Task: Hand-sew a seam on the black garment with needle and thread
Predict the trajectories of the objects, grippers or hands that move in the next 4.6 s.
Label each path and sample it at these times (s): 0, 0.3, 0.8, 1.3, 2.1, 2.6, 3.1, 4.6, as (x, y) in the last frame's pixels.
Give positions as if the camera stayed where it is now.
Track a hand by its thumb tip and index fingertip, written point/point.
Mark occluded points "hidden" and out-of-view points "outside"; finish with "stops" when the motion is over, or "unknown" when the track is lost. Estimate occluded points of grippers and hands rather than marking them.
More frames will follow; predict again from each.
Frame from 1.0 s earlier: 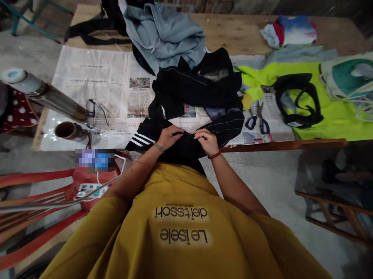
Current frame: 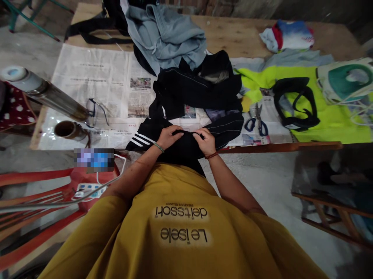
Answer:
right hand: (194, 133)/(193, 134) (196, 135)/(196, 135) (195, 135)/(197, 134) (196, 135)/(197, 135) (196, 134)/(198, 134) (197, 135)/(198, 135) (196, 134)/(197, 135) (189, 126)/(186, 128)

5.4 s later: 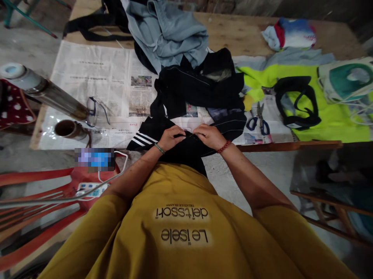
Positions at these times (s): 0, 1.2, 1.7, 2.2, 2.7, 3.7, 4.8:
right hand: (197, 133)/(191, 135) (186, 131)/(185, 126) (186, 126)/(189, 127) (186, 128)/(190, 131) (187, 128)/(191, 132) (201, 128)/(201, 130) (189, 137)/(186, 137)

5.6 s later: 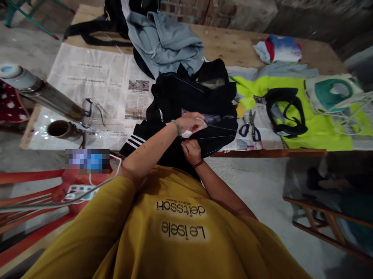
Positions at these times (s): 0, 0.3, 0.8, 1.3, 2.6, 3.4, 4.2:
sewing needle with thread: (203, 122) (177, 89) (179, 133) (179, 138) (182, 135) (177, 140) (171, 131)
left hand: (201, 125)/(204, 120) (174, 84)/(174, 81) (176, 136)/(180, 134) (177, 140)/(178, 141) (171, 135)/(175, 134) (176, 141)/(173, 141) (173, 141)/(171, 139)
right hand: (182, 144)/(180, 145) (182, 144)/(180, 145) (186, 142)/(184, 143) (182, 140)/(179, 140) (186, 133)/(186, 134) (184, 138)/(184, 139) (178, 123)/(178, 125)

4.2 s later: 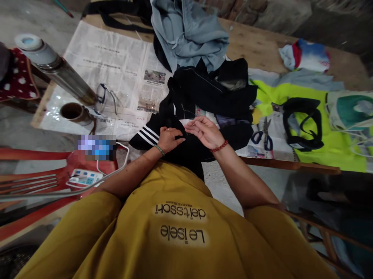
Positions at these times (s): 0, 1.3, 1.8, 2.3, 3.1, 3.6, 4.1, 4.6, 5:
left hand: (184, 139)/(182, 137) (182, 138)/(181, 138) (182, 138)/(181, 137) (182, 137)/(181, 137) (164, 125)/(164, 119) (161, 135)/(160, 130) (161, 126)/(168, 124) (144, 117)/(146, 116) (142, 136)/(143, 132)

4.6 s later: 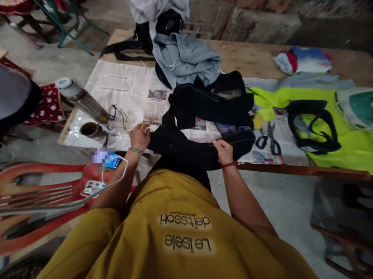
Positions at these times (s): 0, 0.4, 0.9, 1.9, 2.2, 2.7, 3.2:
left hand: (148, 130)/(150, 129) (147, 147)/(148, 143) (153, 134)/(155, 133) (150, 132)/(148, 132) (143, 123)/(141, 118) (145, 130)/(146, 128) (174, 133)/(178, 125)
right hand: (213, 141)/(217, 149) (213, 141)/(217, 149) (213, 141)/(217, 149) (215, 141)/(219, 149) (228, 144)/(229, 145) (215, 142)/(215, 143) (215, 142)/(214, 143)

